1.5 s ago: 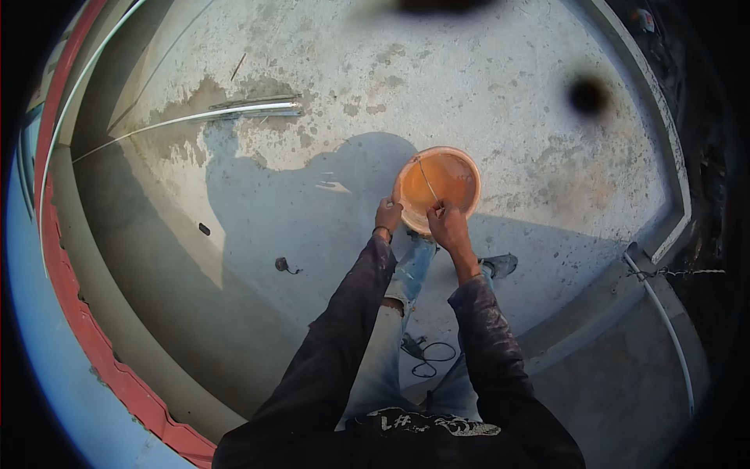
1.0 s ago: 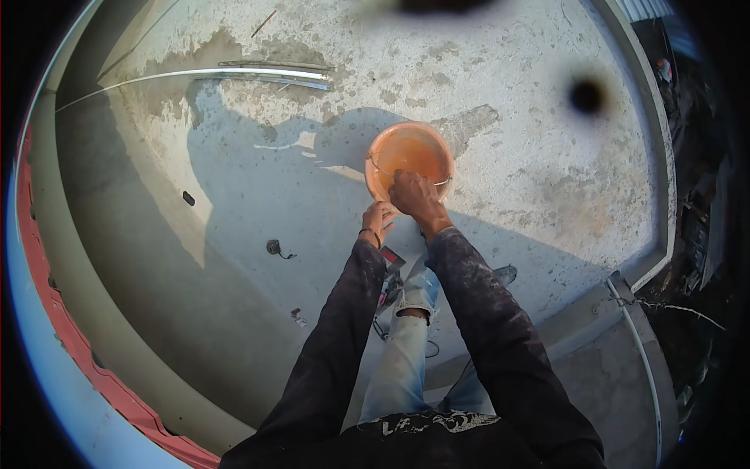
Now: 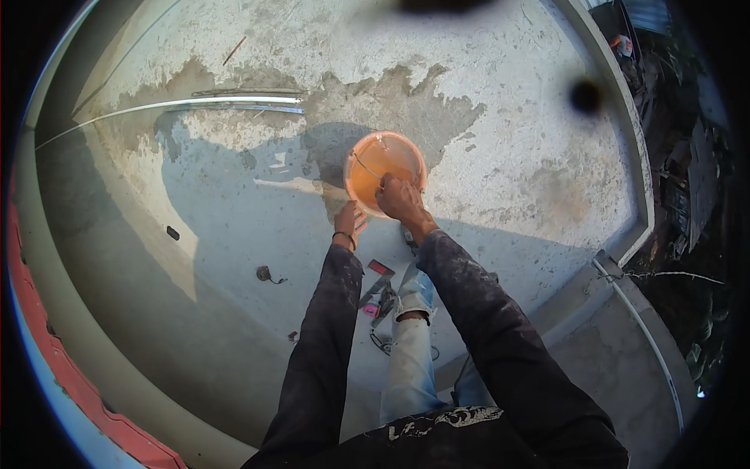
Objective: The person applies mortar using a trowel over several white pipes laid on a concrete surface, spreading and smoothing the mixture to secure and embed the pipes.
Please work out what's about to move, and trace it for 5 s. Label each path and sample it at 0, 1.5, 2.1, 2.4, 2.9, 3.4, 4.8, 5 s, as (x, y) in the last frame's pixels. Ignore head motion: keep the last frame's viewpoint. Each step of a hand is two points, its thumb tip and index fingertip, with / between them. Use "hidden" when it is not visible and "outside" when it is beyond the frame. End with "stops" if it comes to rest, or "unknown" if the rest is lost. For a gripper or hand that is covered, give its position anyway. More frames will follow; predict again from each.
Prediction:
orange plastic bucket: (386, 174) (534, 251) (534, 303) (521, 318) (505, 332) (511, 336) stops
left hand: (353, 196)/(356, 198) (525, 259)/(515, 255) (523, 295)/(517, 288) (501, 298)/(495, 282) (425, 331)/(410, 310) (440, 350)/(425, 320) (453, 348)/(436, 330) (455, 348)/(440, 331)
right hand: (380, 186)/(386, 184) (543, 269)/(545, 260) (545, 325)/(546, 319) (527, 336)/(525, 334) (504, 346)/(504, 346) (499, 349)/(502, 347) (480, 359)/(493, 359) (486, 357)/(498, 358)

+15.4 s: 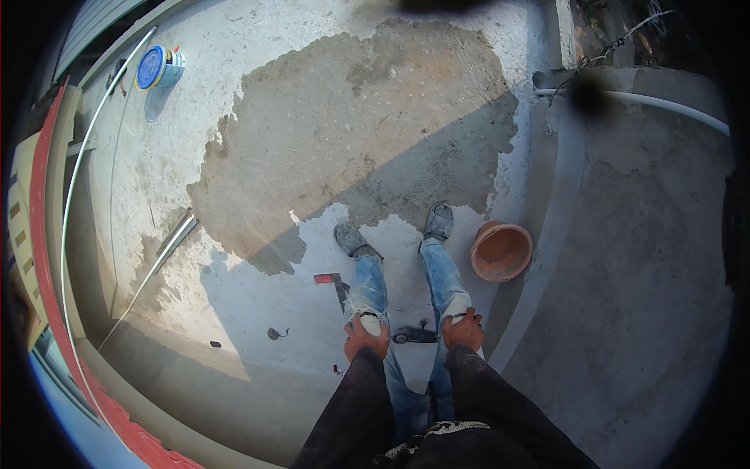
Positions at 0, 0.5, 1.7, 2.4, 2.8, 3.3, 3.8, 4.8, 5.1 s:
orange plastic bucket: (502, 252) (502, 252) (502, 252) (502, 252) (498, 253) (495, 202) (509, 166) (518, 150) (516, 159)
left hand: (383, 323)/(358, 312) (382, 322)/(358, 311) (379, 323)/(356, 311) (369, 325)/(346, 315) (366, 333)/(343, 321) (372, 326)/(348, 315) stops
right hand: (452, 315)/(471, 310) (452, 315)/(471, 309) (448, 318)/(469, 312) (463, 260)/(486, 256) (467, 244)/(471, 241) (473, 224)/(473, 214) (496, 181)/(493, 177) (506, 159)/(505, 157) (501, 173)/(500, 169)

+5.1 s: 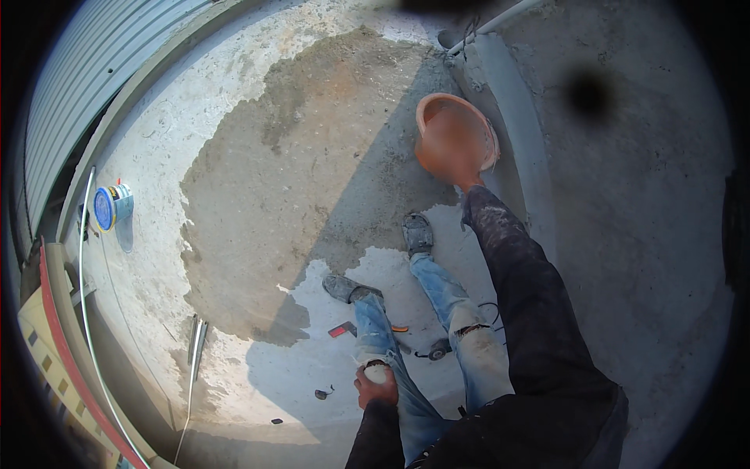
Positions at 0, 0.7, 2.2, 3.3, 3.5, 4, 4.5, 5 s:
orange plastic bucket: (456, 136) (445, 126) (469, 211) stops
right hand: (449, 157)/(447, 153) (442, 130)/(441, 125) (454, 343)/(472, 316) (458, 321)/(476, 307) stops

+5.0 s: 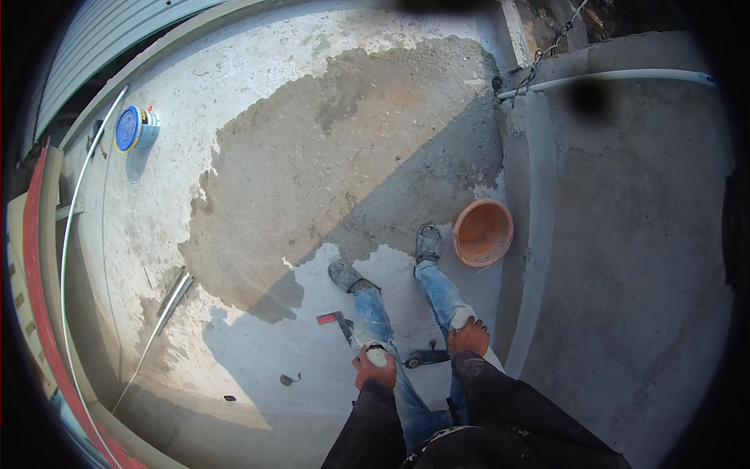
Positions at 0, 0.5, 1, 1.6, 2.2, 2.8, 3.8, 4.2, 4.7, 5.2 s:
long white PVC pipe: (62, 264) (62, 264) (62, 264) (62, 264) (62, 264) (62, 264) (38, 268) hidden hidden hidden
left hand: (388, 353)/(363, 345) (390, 347)/(364, 341) (333, 365)/(335, 360) (216, 367)/(223, 357) (176, 340)/(186, 335) (90, 303)/(96, 303) (70, 339)/(74, 330) (51, 355)/(53, 351) unknown
right hand: (455, 330)/(472, 320) (457, 322)/(473, 312) (475, 270)/(482, 262) (383, 229)/(394, 230) (272, 187)/(292, 187) (118, 203)/(125, 199) (43, 227)/(41, 218) (31, 230)/(29, 226) unknown

